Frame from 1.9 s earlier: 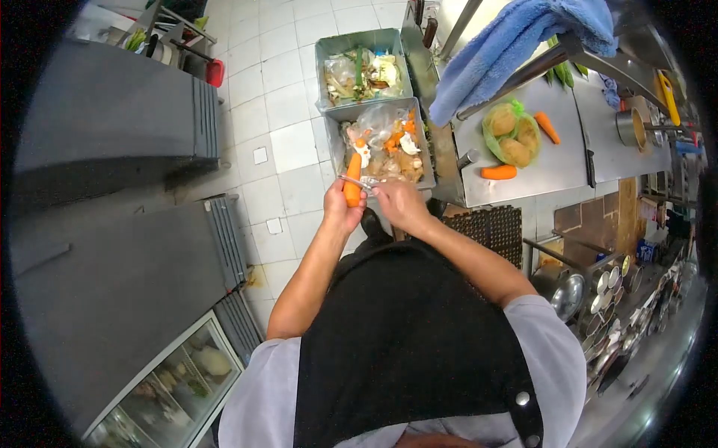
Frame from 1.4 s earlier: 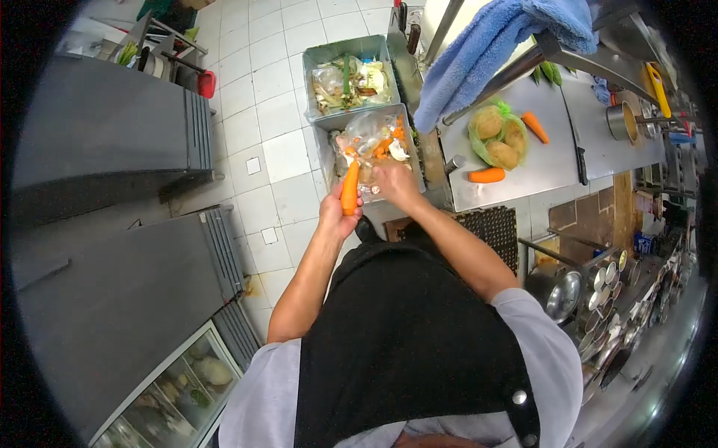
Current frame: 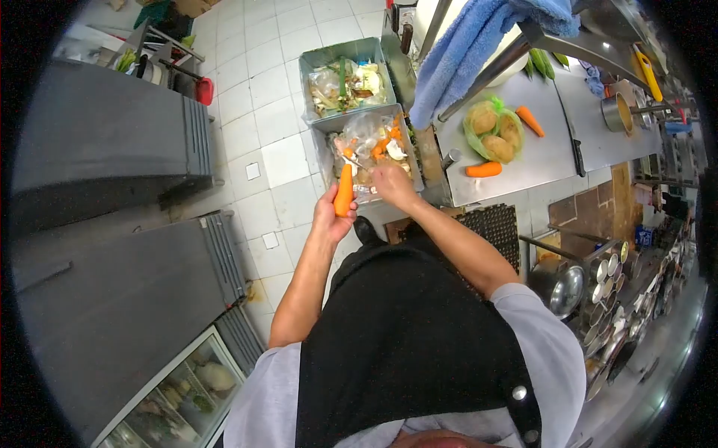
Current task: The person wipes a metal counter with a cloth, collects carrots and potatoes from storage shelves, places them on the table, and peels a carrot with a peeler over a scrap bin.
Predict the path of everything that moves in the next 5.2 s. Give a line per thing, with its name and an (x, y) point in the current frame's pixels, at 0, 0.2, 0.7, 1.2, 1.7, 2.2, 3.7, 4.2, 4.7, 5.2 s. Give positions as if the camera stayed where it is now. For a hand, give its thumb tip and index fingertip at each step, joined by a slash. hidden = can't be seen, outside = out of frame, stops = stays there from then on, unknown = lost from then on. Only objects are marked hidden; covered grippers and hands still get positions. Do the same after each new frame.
metal peeler with black handle: (362, 167) (361, 191) (365, 171) (359, 190) (366, 161) (368, 182) (364, 164) (358, 182) (362, 162) (361, 181)
left hand: (334, 185)/(349, 187) (334, 185)/(348, 187) (331, 182)/(344, 183) (332, 187)/(345, 187) (335, 185)/(348, 186) (320, 168)/(338, 168) (332, 165)/(351, 169) stops

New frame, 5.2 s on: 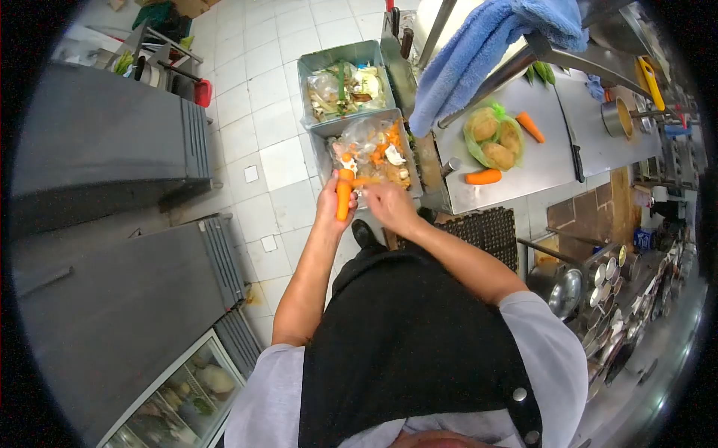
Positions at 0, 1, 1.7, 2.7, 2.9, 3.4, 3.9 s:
orange carrot: (344, 195) (344, 195) (343, 195) (450, 214) (514, 199) (494, 180) (494, 180)
orange carrot: (531, 127) (531, 127) (531, 127) (531, 127) (531, 127) (531, 124) (489, 177)
orange carrot: (482, 177) (482, 177) (482, 177) (482, 177) (486, 177) (485, 161) (485, 161)
metal peeler with black handle: (360, 189) (362, 178) (362, 169) (472, 181) (532, 169) (547, 132) (511, 189)
left hand: (332, 172)/(349, 176) (336, 172)/(350, 176) (332, 178)/(350, 178) (444, 221)/(448, 197) (500, 203)/(510, 188) (497, 194)/(504, 174) (489, 211)/(492, 185)
right hand: (371, 189)/(371, 190) (372, 181)/(372, 177) (370, 177)/(371, 178) (467, 186)/(458, 165) (528, 175)/(526, 163) (545, 141)/(548, 139) (506, 200)/(509, 192)

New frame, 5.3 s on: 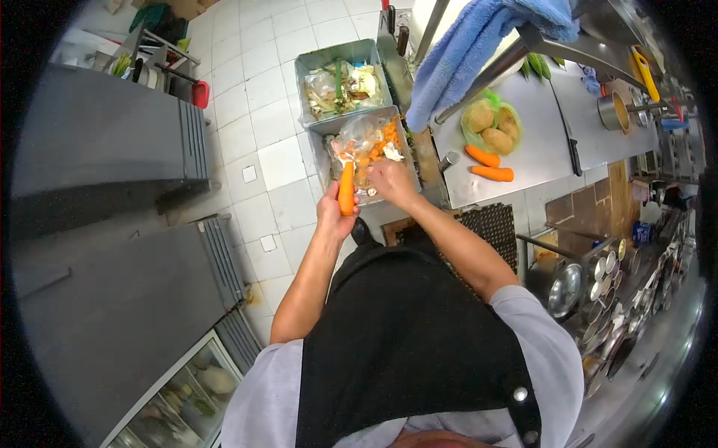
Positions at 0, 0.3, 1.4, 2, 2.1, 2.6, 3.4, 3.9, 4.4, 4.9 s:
metal peeler with black handle: (365, 165) (366, 171) (363, 168) (354, 193) (360, 180) (362, 166) (367, 162) (364, 178) (356, 177) (365, 164)
left hand: (335, 182)/(348, 180) (339, 181)/(351, 181) (333, 183)/(346, 183) (331, 183)/(345, 184) (332, 184)/(346, 185) (332, 183)/(344, 181) (344, 187)/(349, 189) (335, 170)/(343, 159) (331, 171)/(346, 172) (330, 171)/(346, 174)
right hand: (371, 176)/(374, 177) (375, 178)/(376, 180) (369, 176)/(369, 178) (367, 193)/(370, 194) (369, 183)/(372, 185) (369, 179)/(370, 183) (364, 170)/(368, 166) (360, 190)/(366, 187) (368, 181)/(368, 177) (372, 175)/(374, 178)

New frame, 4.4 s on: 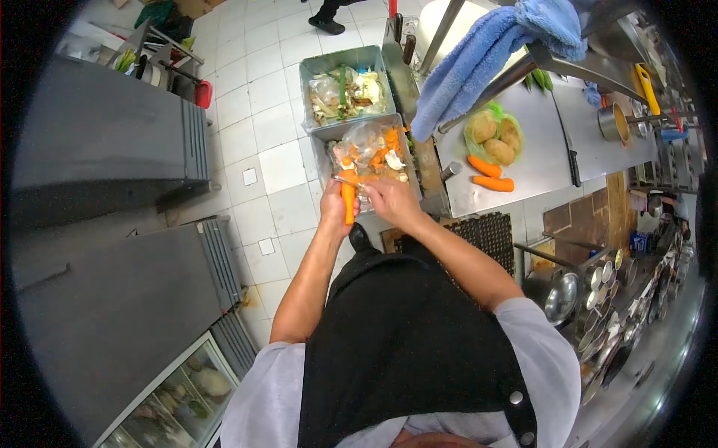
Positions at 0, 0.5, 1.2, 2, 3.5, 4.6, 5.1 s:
orange carrot: (348, 196) (348, 197) (347, 198) (344, 201) (343, 200) (340, 203) (332, 204)
metal peeler with black handle: (360, 185) (369, 172) (360, 196) (361, 191) (359, 174) (362, 168) (372, 195)
left hand: (335, 177)/(350, 180) (334, 178)/(350, 181) (336, 179)/(350, 180) (332, 182)/(348, 182) (331, 180)/(347, 181) (330, 184)/(341, 179) (356, 181)/(362, 176)
right hand: (372, 189)/(371, 185) (375, 183)/(377, 186) (371, 191)/(376, 196) (368, 192)/(371, 196) (368, 186)/(368, 188) (368, 178)/(366, 187) (373, 192)/(365, 205)

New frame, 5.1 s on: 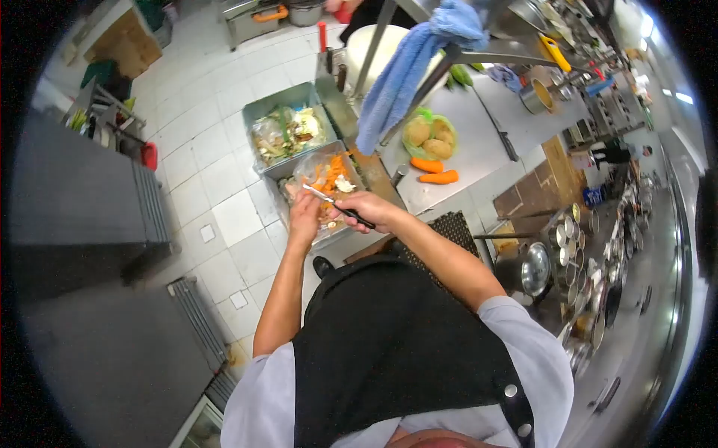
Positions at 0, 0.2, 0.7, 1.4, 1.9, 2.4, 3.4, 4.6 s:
orange carrot: (299, 233) (296, 234) (290, 238) (469, 173) (459, 152) stops
metal peeler with black handle: (338, 206) (336, 198) (405, 216) (463, 172) (474, 157) (396, 254) (220, 367) outside
left hand: (319, 201)/(323, 196) (314, 212)/(308, 203) (293, 226)/(300, 239) (489, 181)/(490, 163) (394, 320)/(384, 306) (354, 439)/(348, 440) outside outside
right hand: (338, 203)/(333, 217) (345, 207)/(346, 206) (436, 226)/(435, 224) (491, 171)/(482, 168) (488, 163)/(486, 164) (406, 278)/(414, 275) (232, 394)/(230, 386) outside

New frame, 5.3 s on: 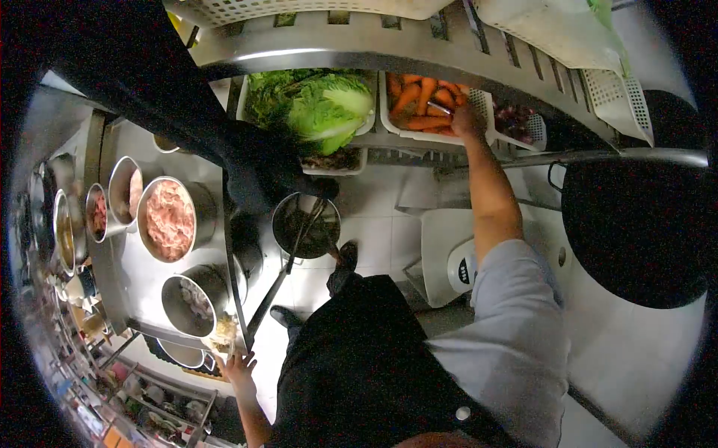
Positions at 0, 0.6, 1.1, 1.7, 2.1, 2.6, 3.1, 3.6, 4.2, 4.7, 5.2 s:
orange carrot: hidden (472, 133) outside outside outside outside outside outside outside outside outside
metal peeler with black handle: (445, 110) (495, 137) (207, 432) (171, 389) (173, 444) outside stops
long knife with black handle: (148, 442) (148, 442) (148, 442) (148, 442) (148, 442) (148, 442) (150, 444) (155, 443) outside outside outside
left hand: (236, 352)/(237, 347) (242, 358)/(240, 349) outside/(188, 439) outside outside outside outside outside outside outside outside
right hand: (454, 110)/(459, 109) (467, 143)/(463, 142) outside/(206, 445) (175, 402)/(175, 397) outside outside (146, 442)/(143, 440) (158, 447)/(156, 442) outside outside outside

